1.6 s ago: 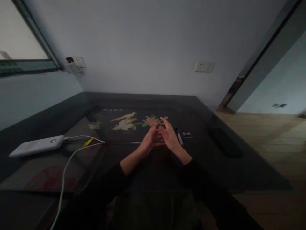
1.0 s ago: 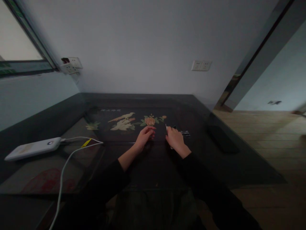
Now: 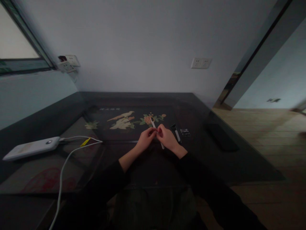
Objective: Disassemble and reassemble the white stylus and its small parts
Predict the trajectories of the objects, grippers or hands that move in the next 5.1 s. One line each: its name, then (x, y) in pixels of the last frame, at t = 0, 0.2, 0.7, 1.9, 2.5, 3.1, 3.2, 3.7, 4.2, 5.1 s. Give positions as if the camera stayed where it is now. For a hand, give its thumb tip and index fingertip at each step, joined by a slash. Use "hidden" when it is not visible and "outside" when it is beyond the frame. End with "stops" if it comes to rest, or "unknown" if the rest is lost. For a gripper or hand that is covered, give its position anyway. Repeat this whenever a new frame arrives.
white toothbrush-like stylus: (157, 133) (154, 132) (144, 131) (139, 135) stops
black and silver razor handle: (177, 135) (177, 135) hidden (157, 134) (153, 134) stops
small razor blade case: (185, 132) (185, 132) (185, 132) (185, 132) (185, 132) (185, 132) (185, 132) (185, 132) (168, 132) (168, 131)
left hand: (156, 132)/(159, 132) (154, 130)/(155, 130) (145, 130)/(145, 130) (141, 133)/(140, 130) stops
right hand: (156, 133)/(158, 133) (155, 134)/(155, 132) (172, 127)/(172, 126) (156, 134)/(156, 131) (153, 135)/(154, 132) (151, 133)/(153, 132) (153, 130)/(156, 130) (187, 137)/(185, 127) (167, 137)/(167, 131) (168, 136)/(167, 130)

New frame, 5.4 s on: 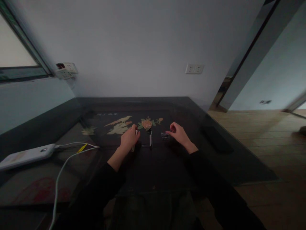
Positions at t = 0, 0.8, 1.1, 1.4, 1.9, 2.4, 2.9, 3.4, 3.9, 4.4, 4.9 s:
black and silver razor handle: (151, 139) (151, 139) (151, 139) (151, 139) (151, 139) (151, 139) (151, 139) (151, 139) (151, 138) (152, 140) (153, 133)
razor cartridge head: (150, 131) (150, 131) (150, 131) (150, 131) (150, 131) (150, 131) (150, 131) (150, 131) (150, 130) (153, 130) (150, 121)
left hand: (139, 132)/(137, 130) (155, 161)/(154, 163) (154, 160)/(153, 163) (152, 157)/(151, 159) (154, 156)/(152, 158) (153, 153)/(149, 156) (158, 160)/(152, 162) (157, 145)/(154, 149) (153, 139)/(150, 139) (152, 141)/(150, 144) (153, 135)/(154, 137)
right hand: (166, 132)/(171, 130) (158, 155)/(159, 158) (159, 155)/(159, 158) (159, 153)/(159, 156) (160, 152)/(161, 155) (161, 152)/(163, 154) (160, 150)/(164, 153) (160, 150)/(162, 154) (159, 150)/(164, 152) (159, 148)/(165, 151) (159, 129)/(156, 127)

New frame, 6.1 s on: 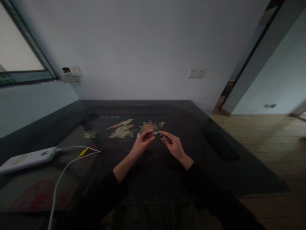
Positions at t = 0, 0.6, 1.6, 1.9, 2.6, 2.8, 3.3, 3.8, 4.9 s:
black and silver razor handle: (165, 137) (164, 138) (163, 138) (164, 137) (165, 142) (159, 144) (159, 146) stops
razor cartridge head: (155, 134) (155, 134) (154, 134) (153, 133) (150, 131) (151, 133) (153, 136) (153, 135) (156, 141)
left hand: (155, 138)/(154, 132) (155, 138)/(155, 133) (155, 138)/(154, 133) (153, 137)/(152, 132) (151, 135)/(148, 129) (152, 136)/(149, 129) (155, 140)/(153, 132) (155, 139)/(151, 132) (155, 136)/(155, 138)
right hand: (162, 139)/(158, 132) (162, 139)/(158, 133) (163, 139)/(157, 133) (163, 138)/(158, 132) (164, 139)/(164, 137) (158, 143)/(159, 142) (156, 145)/(156, 142) (159, 137)/(158, 138) (160, 135)/(161, 138)

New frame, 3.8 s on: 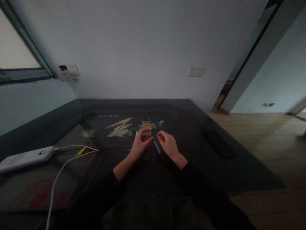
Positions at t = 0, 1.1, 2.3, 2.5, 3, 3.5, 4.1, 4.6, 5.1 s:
white toothbrush-like stylus: (136, 137) (136, 137) (136, 137) (136, 137) (136, 137) (136, 137) (136, 137) (132, 143) (134, 142)
razor cartridge head: (151, 134) (154, 140) hidden hidden (159, 150) (159, 150) (163, 153) (168, 169) (166, 174)
left hand: (154, 138)/(150, 131) (154, 135)/(154, 137) (157, 142)/(160, 146) (157, 142)/(161, 147) (158, 149)/(162, 153) (158, 151)/(162, 153) (162, 153)/(165, 154) (163, 169)/(170, 174) (163, 171)/(168, 177)
right hand: (157, 136)/(157, 137) (158, 134)/(159, 137) (157, 142)/(159, 144) (158, 143)/(159, 144) (159, 149)/(160, 150) (159, 150)/(160, 151) (151, 135)/(151, 140) (134, 139)/(138, 145) (136, 141)/(139, 139)

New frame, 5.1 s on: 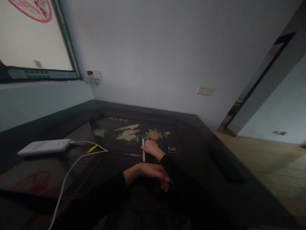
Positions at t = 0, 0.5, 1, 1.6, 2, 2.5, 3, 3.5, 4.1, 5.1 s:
white toothbrush-like stylus: (143, 148) (166, 131) (169, 146) (166, 147) stops
razor cartridge head: (171, 185) (170, 168) (158, 141) stops
left hand: (169, 182)/(172, 190) (169, 166)/(172, 169) (157, 140)/(158, 144) (157, 140)/(157, 140) stops
right hand: (143, 148)/(145, 146) (161, 129)/(163, 132) (168, 148)/(163, 145) (166, 150)/(162, 147) (165, 150)/(161, 148) stops

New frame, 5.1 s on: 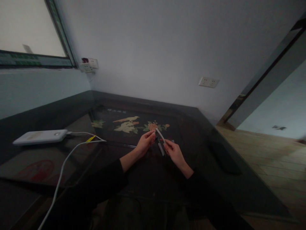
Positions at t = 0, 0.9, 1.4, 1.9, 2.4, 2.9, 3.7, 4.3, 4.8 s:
right hand: (163, 144)/(160, 140) (164, 143)/(161, 138) (161, 148)/(159, 136) (164, 145)/(163, 135) (162, 147)/(160, 137) stops

